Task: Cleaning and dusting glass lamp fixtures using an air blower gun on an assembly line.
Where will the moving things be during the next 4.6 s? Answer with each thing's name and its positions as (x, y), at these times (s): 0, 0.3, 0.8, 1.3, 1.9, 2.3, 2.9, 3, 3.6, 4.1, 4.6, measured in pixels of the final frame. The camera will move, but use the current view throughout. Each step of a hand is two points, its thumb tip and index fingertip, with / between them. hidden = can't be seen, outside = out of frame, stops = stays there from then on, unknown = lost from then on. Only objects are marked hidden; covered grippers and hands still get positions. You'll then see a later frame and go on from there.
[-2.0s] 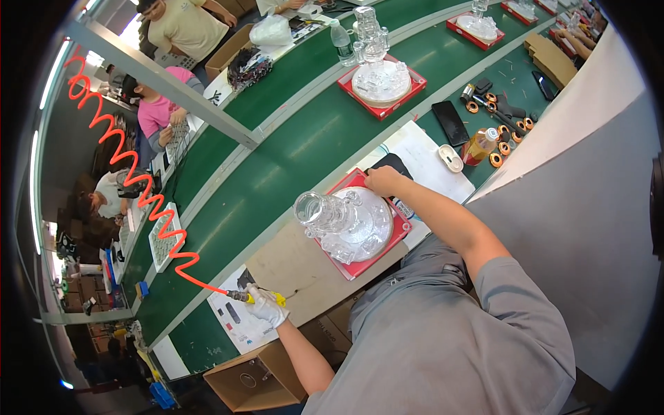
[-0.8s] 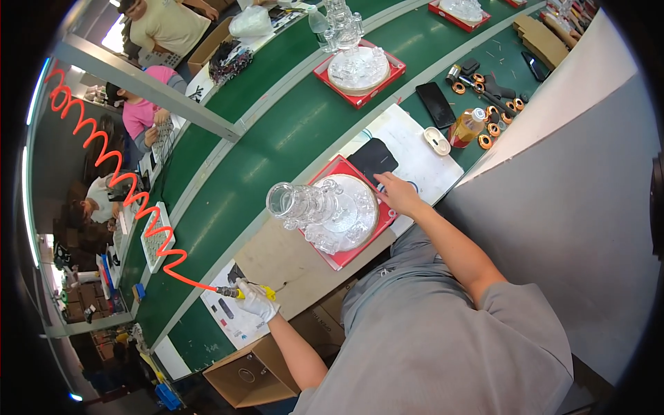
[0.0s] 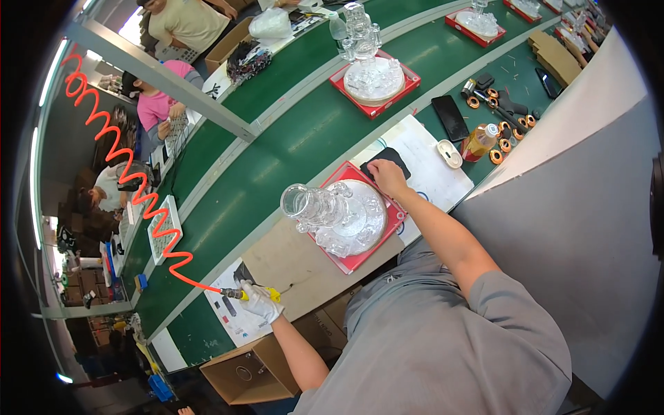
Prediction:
left hand: (242, 282)/(248, 282) (243, 285)/(246, 286) (243, 285)/(248, 286) (242, 285)/(246, 284) (241, 285)/(246, 286) (243, 285)/(246, 286) (241, 285)/(245, 285) (241, 284)/(246, 283) (243, 279)/(248, 280) (243, 274)/(249, 275) (257, 270)/(258, 272)
right hand: (369, 169)/(370, 168) (370, 184)/(375, 181) (396, 197)/(395, 198) (386, 196)/(389, 194) (424, 232)/(427, 230) (421, 270)/(422, 269) (496, 299)/(496, 298) (500, 310)/(500, 308) (435, 224)/(438, 222) (400, 240)/(410, 239) (400, 243)/(404, 242)

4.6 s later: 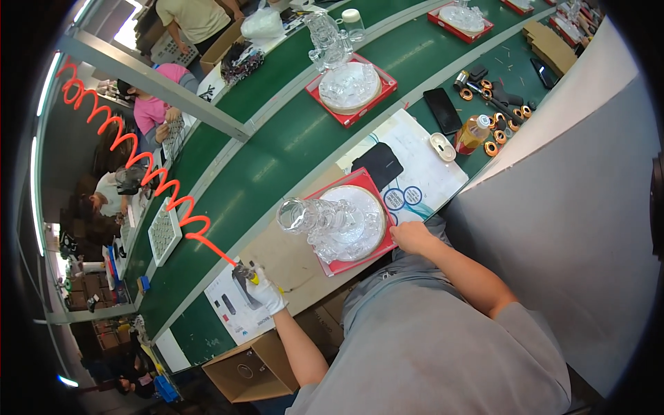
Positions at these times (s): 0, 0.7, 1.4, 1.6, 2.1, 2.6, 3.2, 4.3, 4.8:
yellow air blower gun with orange coiled hose: (254, 280) (389, 266) hidden hidden hidden hidden (379, 187) (400, 223) (381, 246)
left hand: (253, 266)/(253, 268) (361, 261)/(359, 230) (325, 182)/(330, 178) (339, 213)/(321, 190) (337, 205)/(320, 180) (353, 214)/(340, 189) (359, 200)/(338, 188) (280, 250)/(275, 243) (331, 266)/(320, 262)
right hand: (395, 236)/(399, 235) (375, 285)/(356, 221) (361, 195)/(359, 174) (364, 198)/(359, 175) (366, 201)/(362, 176) (371, 202)/(367, 178) (374, 195)/(372, 178) (381, 210)/(392, 180) (362, 238)/(368, 227)

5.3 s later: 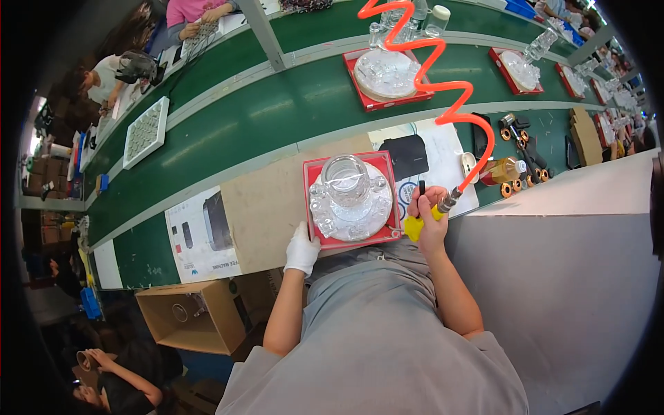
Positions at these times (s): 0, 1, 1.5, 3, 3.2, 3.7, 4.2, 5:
yellow air blower gun with orange coiled hose: (427, 218) (408, 140) (447, 180) (337, 247) (283, 226) (264, 249) (259, 252) (259, 246)
clear glass lamp fixture on red square base: (351, 197) (354, 204) (312, 177) (146, 238) stops
left hand: (317, 237)/(307, 227) (351, 255)/(342, 252) (314, 231)/(306, 228) (332, 214)/(338, 210) (292, 188)/(292, 189) (280, 216)/(274, 218) (277, 213)/(271, 216) (275, 212)/(268, 217)
right hand: (420, 196)/(427, 193) (405, 117)/(405, 115) (443, 159)/(444, 158) (356, 264)/(343, 237) (412, 337)/(394, 330) outside outside/(525, 404) outside/(506, 399)

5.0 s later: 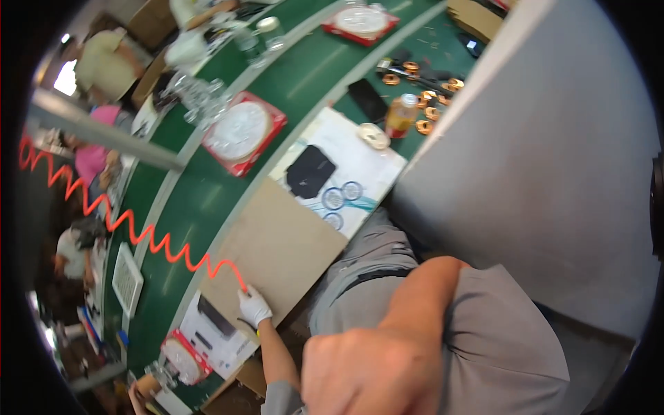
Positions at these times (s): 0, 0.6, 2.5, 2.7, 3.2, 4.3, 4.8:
yellow air blower gun with orange coiled hose: (255, 319) (262, 323) (264, 315) (266, 318) stops
clear glass lamp fixture on red square base: (232, 124) (232, 124) (276, 238) stops
left hand: (249, 285)/(248, 292) (254, 285)/(256, 291) (256, 280)/(266, 287) stops
right hand: outside (282, 303)/(279, 296) (347, 245)/(335, 233) (344, 242)/(334, 236) (341, 240)/(339, 239) (341, 235)/(341, 233) (338, 224)/(339, 222)

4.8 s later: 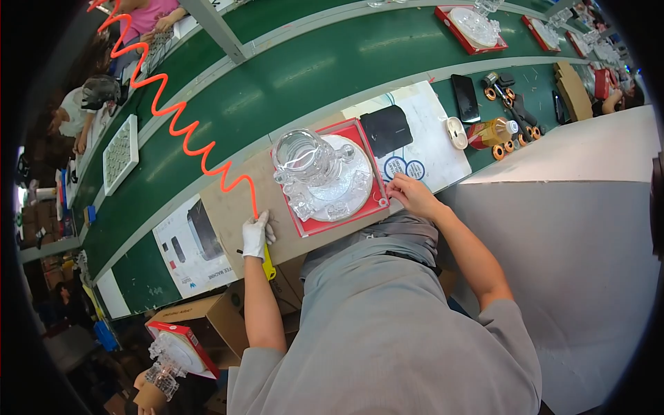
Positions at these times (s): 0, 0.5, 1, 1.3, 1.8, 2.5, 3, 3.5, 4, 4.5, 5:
right hand: (390, 195)/(392, 193) (391, 204)/(385, 201) (387, 195)/(387, 195) (384, 201)/(382, 200) (391, 199)/(388, 202) (449, 228)/(450, 232) (401, 198)/(406, 200) (385, 198)/(393, 198) (416, 192)/(414, 192) (396, 205)/(394, 197) (386, 204)/(386, 201)

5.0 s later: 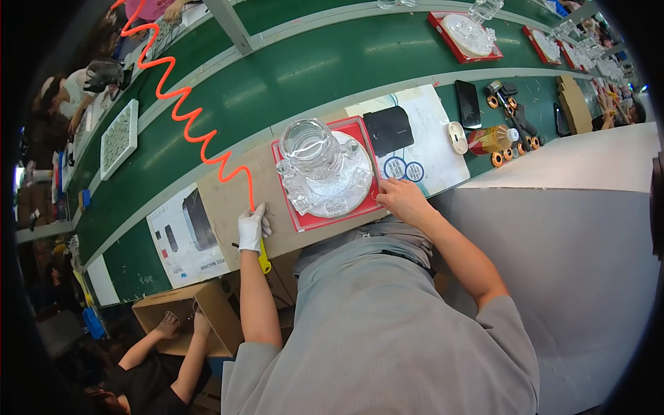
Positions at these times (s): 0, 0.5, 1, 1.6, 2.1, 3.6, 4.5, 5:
yellow air blower gun with orange coiled hose: (260, 249) (262, 248) (262, 248) (261, 248) (271, 249) (384, 164) (407, 162) (400, 169)
left hand: (262, 204)/(265, 210) (263, 203)/(266, 210) (262, 204)/(265, 210) (262, 202)/(265, 208) (263, 213)/(280, 219) (349, 130)/(327, 105) (287, 213)/(308, 219) (300, 212)/(288, 202)
right hand: (384, 203)/(384, 200) (380, 191)/(383, 187) (382, 196)/(385, 190) (374, 203)/(379, 199) (412, 188)/(412, 185) (348, 154)/(350, 133) (389, 133)/(389, 119) (383, 154)/(380, 137)

